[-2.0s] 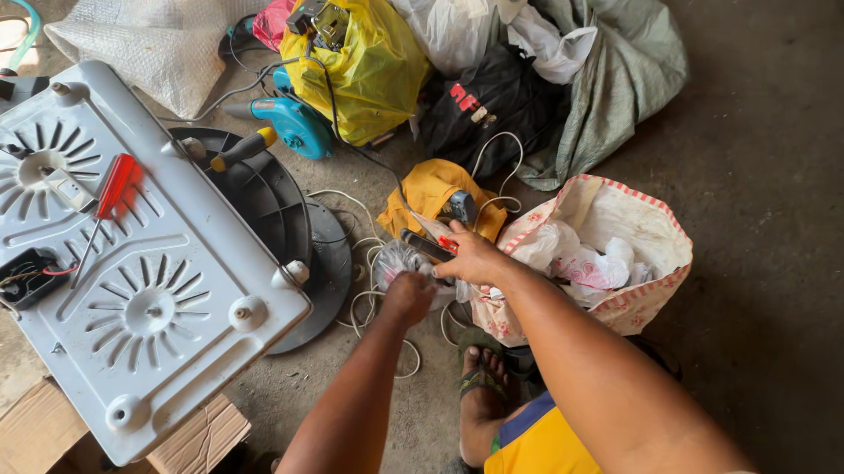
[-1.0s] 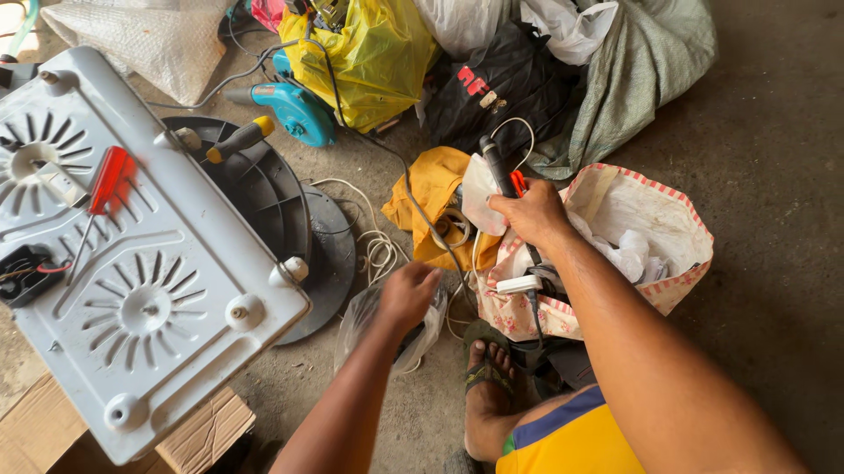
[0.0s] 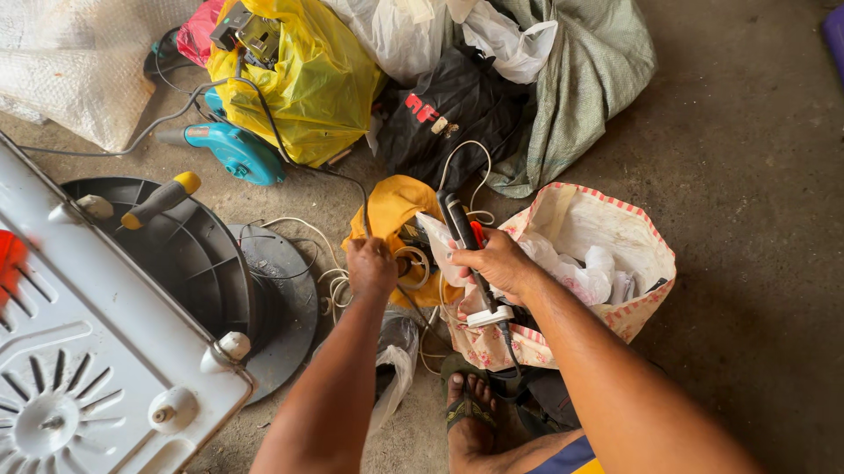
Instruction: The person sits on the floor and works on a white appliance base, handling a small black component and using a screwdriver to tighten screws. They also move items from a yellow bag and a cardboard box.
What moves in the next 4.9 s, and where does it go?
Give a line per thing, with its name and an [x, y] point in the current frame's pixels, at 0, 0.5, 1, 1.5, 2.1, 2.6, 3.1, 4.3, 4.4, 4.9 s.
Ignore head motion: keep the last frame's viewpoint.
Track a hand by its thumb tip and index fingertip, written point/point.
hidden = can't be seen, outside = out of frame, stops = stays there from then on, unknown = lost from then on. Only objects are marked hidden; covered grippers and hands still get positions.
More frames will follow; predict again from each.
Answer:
yellow-orange cloth tool bag: [400, 237] [408, 238] [434, 238] [440, 372] outside outside outside [333, 469] stops
black soldering tool with red trigger: [464, 226] [419, 252] hidden hidden hidden hidden hidden hidden hidden hidden
white extension socket with cord: [489, 316] [489, 316] [489, 316] [489, 316] [489, 316] [489, 316] [489, 316] [459, 309] [445, 321] [453, 310]
black power plug with cord: [504, 328] [504, 328] [504, 328] [504, 328] [504, 328] hidden hidden [478, 313] [473, 324] [469, 355]
left hand: [386, 245]/[382, 242] [391, 239]/[394, 245] [403, 205]/[418, 213] [288, 333]/[318, 327] unknown
right hand: [452, 260]/[451, 251] [398, 280]/[409, 263] [450, 193]/[457, 189] [547, 247]/[571, 231] unknown

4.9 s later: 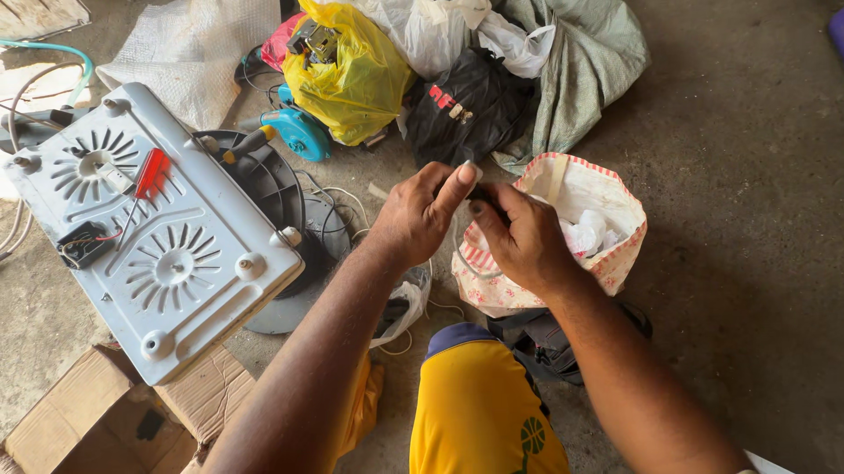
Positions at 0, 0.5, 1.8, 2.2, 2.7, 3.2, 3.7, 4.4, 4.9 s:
white extension socket with cord: [470, 175] [482, 82] hidden hidden hidden hidden hidden hidden hidden
black power plug with cord: [477, 195] [461, 275] hidden hidden hidden hidden hidden hidden hidden
gray and yellow screwdriver: [249, 144] [249, 144] [249, 144] [249, 144] [296, 163] [152, 190] [147, 148] [103, 306] [342, 469]
red-handled screwdriver: [150, 172] [150, 172] [150, 172] [150, 172] [150, 172] [178, 193] [183, 209] [193, 240] [356, 442]
small flat whitish rectangular piece: [115, 178] [115, 178] [115, 178] [115, 178] [115, 178] [115, 178] [115, 178] [136, 209] [331, 425]
left hand: [465, 179]/[451, 193] [478, 119]/[494, 78] [179, 351]/[195, 329] [146, 361]/[168, 344] [138, 365]/[160, 346] [121, 379]/[141, 356] [78, 396]/[105, 371] [218, 385]/[226, 389] [318, 441]/[307, 419]
right hand: [475, 205]/[476, 195] [462, 294]/[460, 284] outside outside [346, 153]/[338, 140] [218, 172]/[196, 166] [216, 135]/[209, 123] [174, 177]/[175, 179] [327, 428]/[323, 411]

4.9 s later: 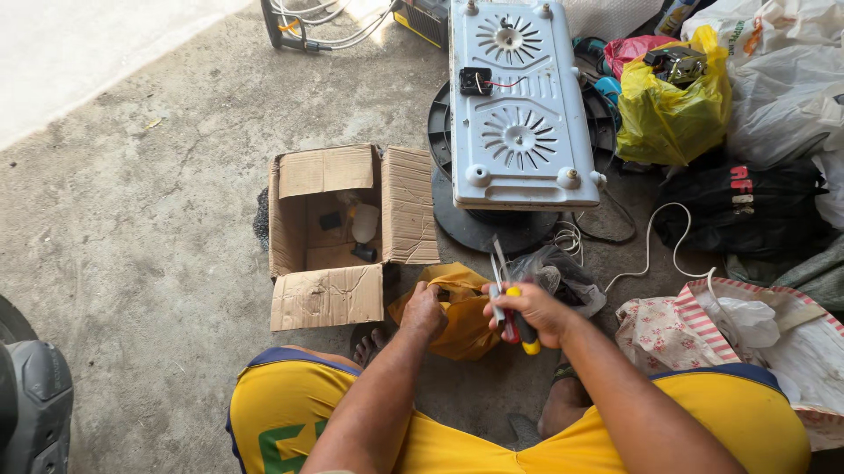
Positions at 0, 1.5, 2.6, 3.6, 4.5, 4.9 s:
yellow-orange cloth tool bag: [452, 311] [465, 296] [492, 288] [507, 272] stops
clear plastic bag of dark parts: [561, 279] [561, 279] [552, 257] [591, 277] [594, 313] [583, 305]
red-handled screwdriver: [508, 325] [440, 297] hidden hidden hidden hidden
left hand: [440, 311]/[440, 291] [433, 319]/[422, 275] [442, 305]/[448, 276] [555, 252]/[553, 251] [563, 311]/[567, 290] [543, 268]/[542, 269]
right hand: [496, 299]/[486, 289] [465, 317]/[472, 316] [580, 257]/[580, 263] [644, 267]/[650, 269] [658, 311]/[634, 297] [661, 312]/[638, 290]

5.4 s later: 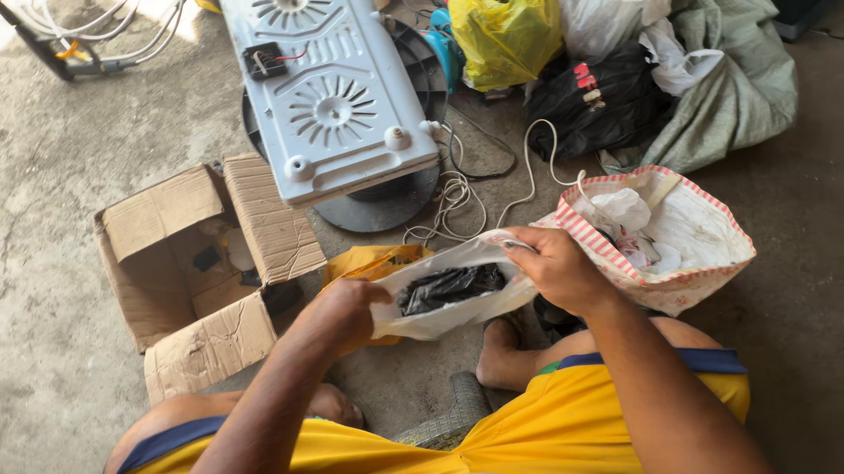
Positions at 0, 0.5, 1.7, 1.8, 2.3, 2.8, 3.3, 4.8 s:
yellow-orange cloth tool bag: [367, 274] [367, 274] [374, 293] [369, 296] [365, 295] [372, 298] [376, 310] [373, 317]
clear plastic bag of dark parts: [451, 288] [436, 287] [542, 183] [541, 181] [485, 207] [475, 223] [496, 222] [493, 194]
left hand: [368, 315]/[392, 297] [429, 288]/[425, 235] [369, 258]/[357, 243] [353, 276]/[341, 258] [327, 301]/[325, 291] [347, 290]/[342, 297] [335, 323]/[327, 318] [218, 293]/[213, 291]
right hand: [504, 250]/[485, 238] [432, 265]/[437, 265] [539, 179]/[541, 175] [538, 176]/[539, 171] [495, 211]/[499, 201] [502, 218]/[503, 220] [506, 217]/[524, 217] [356, 306]/[353, 293]

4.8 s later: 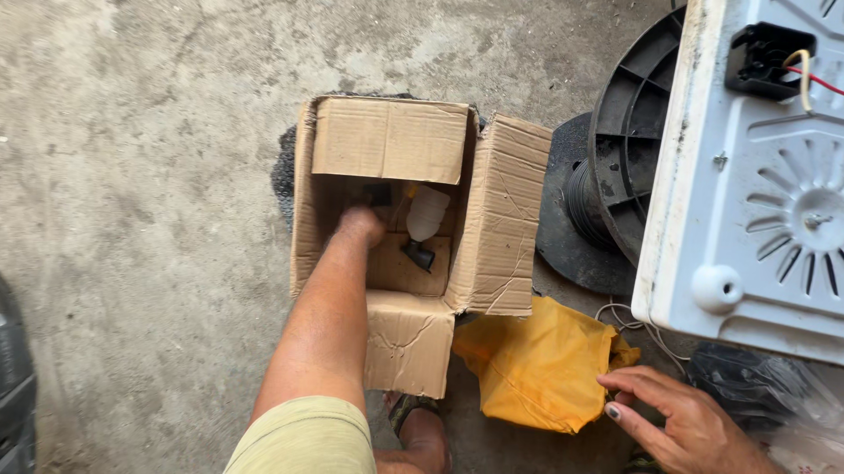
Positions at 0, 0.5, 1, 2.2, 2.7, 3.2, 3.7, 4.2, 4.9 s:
small black square cover: [377, 195] [367, 220] [357, 242] outside outside outside outside outside [767, 217]
black junction box with red and white wires: [770, 61] [770, 61] [770, 61] [770, 61] [770, 61] [770, 61] [770, 61] [770, 61] [790, 68]
left hand: [379, 225]/[372, 216] [376, 240]/[361, 233] [419, 252]/[409, 243] outside outside outside outside [837, 270]/[826, 251] [740, 224]/[730, 204]
right hand: [611, 414]/[600, 379] [617, 417]/[605, 384] [632, 438]/[614, 398] outside outside outside outside outside outside

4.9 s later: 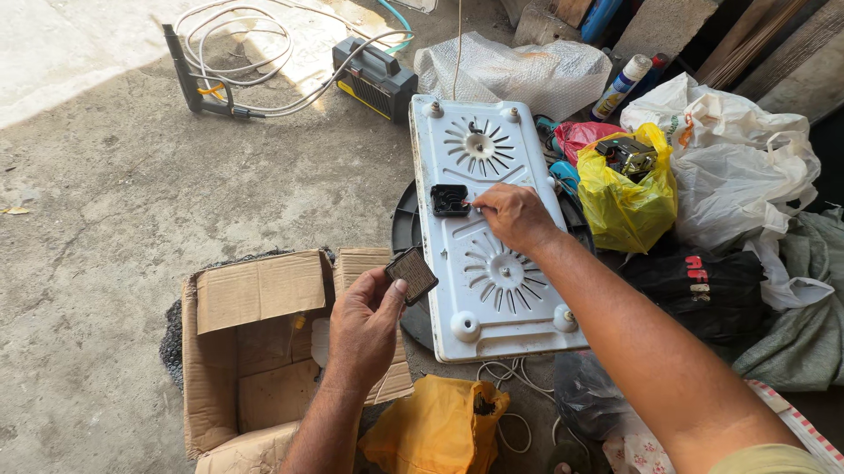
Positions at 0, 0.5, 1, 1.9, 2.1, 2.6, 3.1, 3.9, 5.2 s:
small black square cover: [411, 275] [410, 274] [411, 275] [407, 273] [409, 274] [408, 273] [412, 272] [427, 202] [455, 173]
left hand: [401, 281]/[406, 273] [401, 279]/[405, 272] [400, 280]/[404, 270] [396, 280]/[402, 270] [398, 280]/[404, 271] [397, 279]/[403, 269] [400, 278]/[405, 267] [418, 210]/[416, 202] [430, 196]/[427, 194]
right hand: [482, 206]/[476, 203] [479, 213]/[475, 208] [472, 195]/[466, 198] [452, 189]/[450, 179] [440, 192]/[437, 178] [442, 206]/[430, 188] [439, 194]/[431, 191] [422, 171]/[431, 198] [460, 156]/[445, 165]

